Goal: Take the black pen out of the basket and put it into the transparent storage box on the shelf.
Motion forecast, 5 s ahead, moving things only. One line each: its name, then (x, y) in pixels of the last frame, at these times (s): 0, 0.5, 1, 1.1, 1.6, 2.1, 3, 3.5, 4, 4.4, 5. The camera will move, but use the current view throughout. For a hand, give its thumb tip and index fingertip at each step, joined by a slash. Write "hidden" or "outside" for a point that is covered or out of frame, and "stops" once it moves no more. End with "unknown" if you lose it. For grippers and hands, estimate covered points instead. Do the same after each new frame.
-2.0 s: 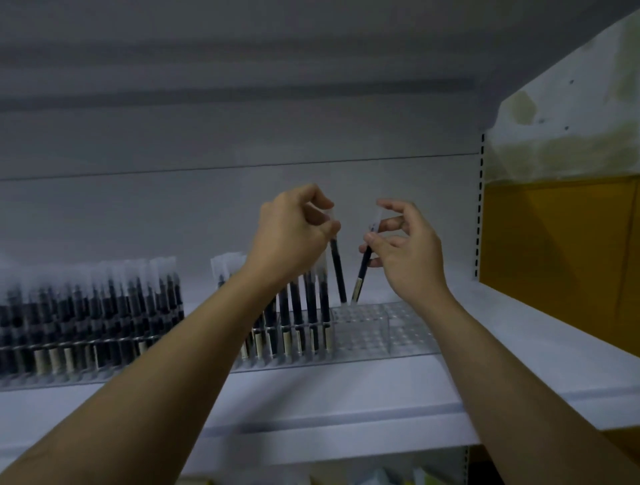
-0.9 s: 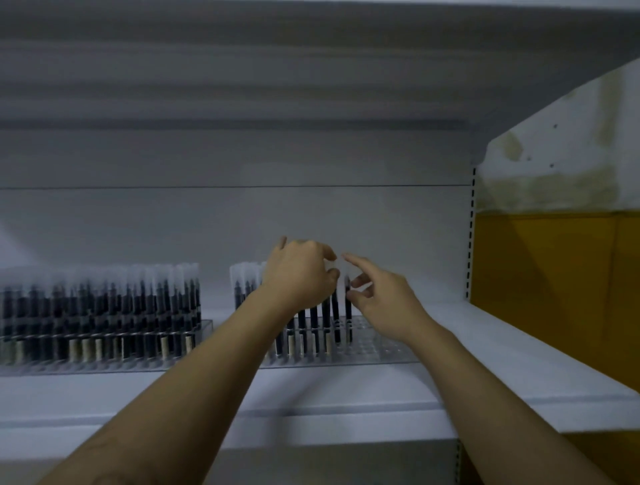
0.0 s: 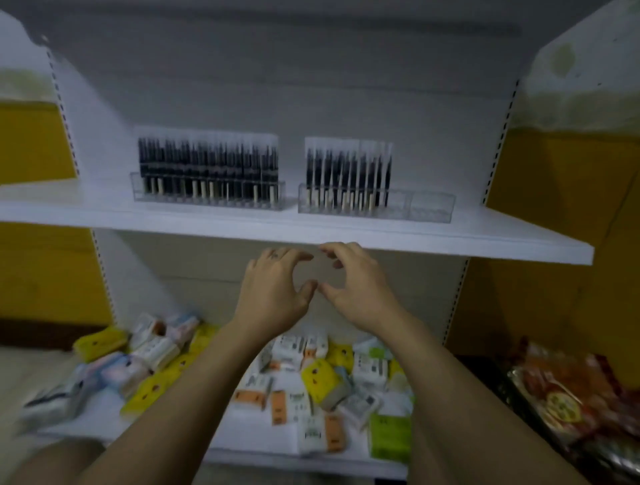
black pen with clear cap: hidden hidden hidden hidden hidden hidden hidden hidden (267, 466) (284, 425) (348, 310)
black pen with clear cap: hidden hidden hidden hidden hidden hidden hidden hidden (294, 469) (310, 411) (369, 313)
left hand: (317, 277)/(311, 252) (287, 407)/(277, 383) outside/(265, 467) outside outside outside outside outside (267, 457)/(271, 462) (291, 398)/(293, 396) (353, 284)/(358, 263)
right hand: (315, 280)/(317, 243) (298, 412)/(300, 378) outside/(291, 480) outside outside outside outside outside (291, 468)/(286, 476) (307, 405)/(305, 405) (359, 287)/(360, 288)

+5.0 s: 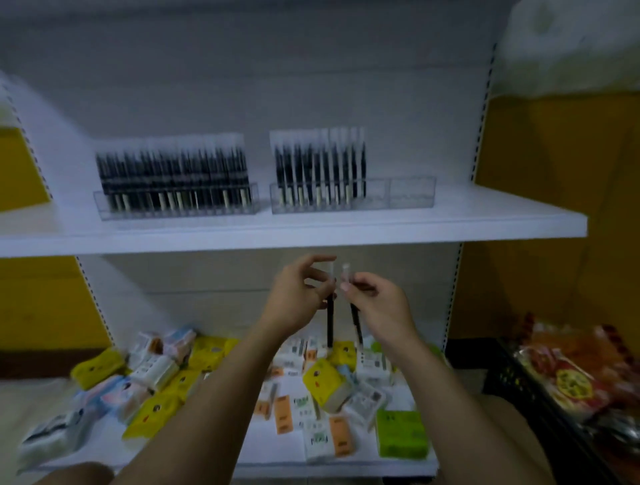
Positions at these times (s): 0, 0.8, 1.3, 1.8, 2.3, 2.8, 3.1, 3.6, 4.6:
black pen with clear cap: (331, 308) (377, 130) (360, 144) (357, 153) (356, 156) (357, 161) (357, 161) hidden hidden
black pen with clear cap: (354, 309) (393, 141) (379, 143) (366, 154) (366, 159) (366, 159) (366, 159) hidden hidden
left hand: (334, 280)/(338, 257) (381, 102)/(384, 79) (366, 118)/(367, 101) (363, 124)/(359, 110) (357, 121)/(353, 109) (360, 129)/(358, 119) (356, 136)/(353, 105) (318, 169)/(313, 131) (269, 430)/(261, 398)
right hand: (340, 283)/(341, 283) (392, 112)/(401, 90) (383, 118)/(392, 101) (369, 131)/(365, 106) (369, 140)/(370, 106) (373, 141)/(377, 108) (365, 145)/(373, 103) (320, 167)/(323, 117) (280, 431)/(279, 396)

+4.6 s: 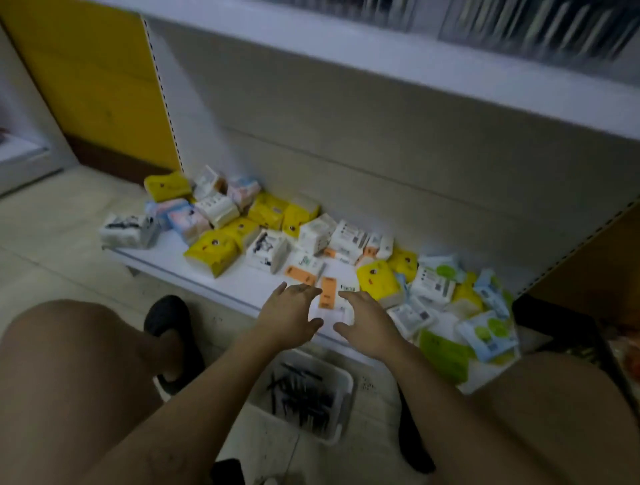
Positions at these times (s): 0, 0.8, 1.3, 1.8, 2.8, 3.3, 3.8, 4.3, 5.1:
black pen with clear cap: hidden hidden hidden hidden (285, 332) (315, 281) (389, 220) outside outside
black pen with clear cap: hidden hidden hidden hidden (319, 350) (341, 317) (411, 265) outside outside
left hand: (324, 316)/(321, 283) (278, 382)/(275, 386) (283, 400)/(279, 390) (268, 385)/(271, 382) (283, 333)/(287, 336) (318, 277)/(321, 281) (401, 208)/(397, 221) outside outside
right hand: (333, 321)/(339, 288) (301, 389)/(305, 383) (301, 407)/(303, 409) (301, 416)/(301, 405) (319, 359)/(309, 348) (331, 309)/(331, 302) (404, 234)/(422, 191) outside outside

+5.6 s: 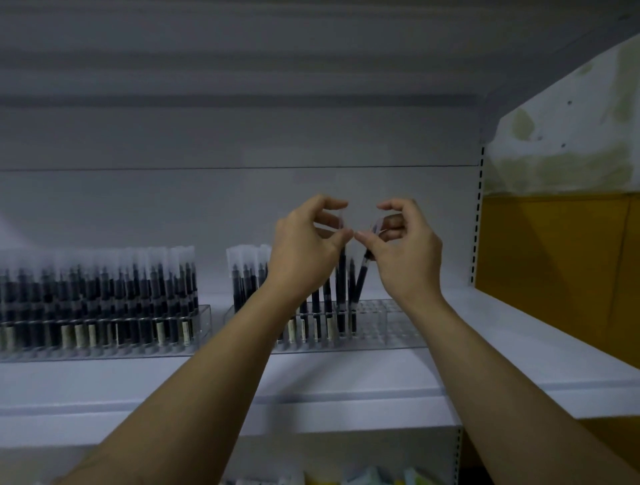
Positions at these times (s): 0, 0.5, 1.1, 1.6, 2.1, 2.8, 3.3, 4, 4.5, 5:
black pen with clear cap: (341, 266) (340, 288) (339, 294) (338, 296) hidden hidden hidden hidden hidden hidden
black pen with clear cap: (364, 268) (364, 271) (352, 294) (352, 296) hidden hidden hidden hidden hidden hidden
left hand: (351, 224)/(347, 201) (353, 241)/(349, 227) (345, 252)/(340, 238) (328, 272)/(330, 230) (275, 419)/(274, 352) outside outside outside outside outside
right hand: (356, 228)/(378, 205) (355, 233)/(375, 209) (358, 268)/(344, 235) (354, 272)/(355, 221) (274, 429)/(283, 349) outside outside outside outside outside

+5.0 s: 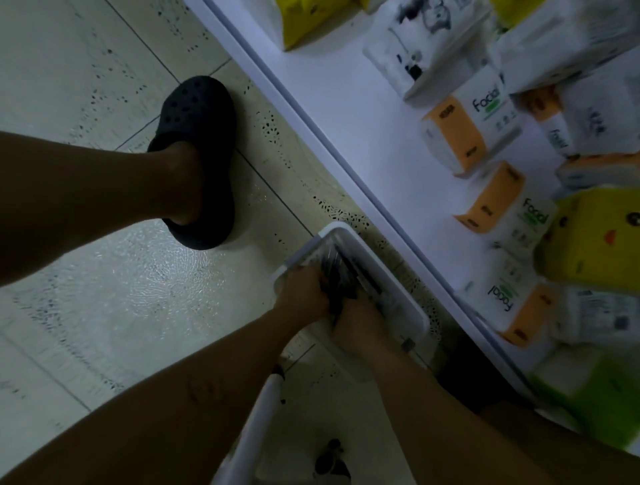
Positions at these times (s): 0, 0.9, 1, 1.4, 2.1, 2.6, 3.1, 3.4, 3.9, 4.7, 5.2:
black pen with clear cap: hidden (367, 346) (389, 347) (613, 451) hidden hidden hidden hidden hidden hidden hidden
black pen with clear cap: hidden (395, 353) (414, 359) outside hidden hidden hidden hidden hidden hidden hidden
left hand: (323, 287)/(323, 289) (393, 344)/(415, 271) (432, 355)/(452, 279) outside unknown
right hand: (340, 314)/(343, 308) (400, 343)/(416, 299) (436, 350)/(453, 310) outside unknown

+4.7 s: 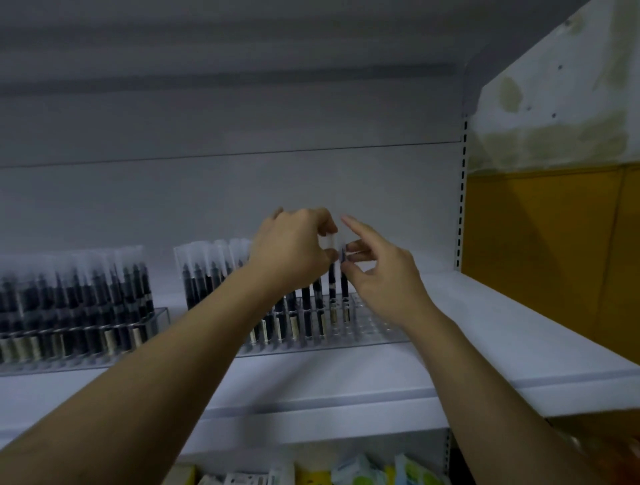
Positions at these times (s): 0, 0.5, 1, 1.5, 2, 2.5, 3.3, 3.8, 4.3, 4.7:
left hand: (340, 244)/(334, 223) (317, 256)/(313, 211) (206, 453)/(205, 373) outside outside outside outside outside outside outside
right hand: (344, 261)/(344, 212) (338, 268)/(344, 207) (224, 451)/(225, 365) outside outside outside outside outside outside outside

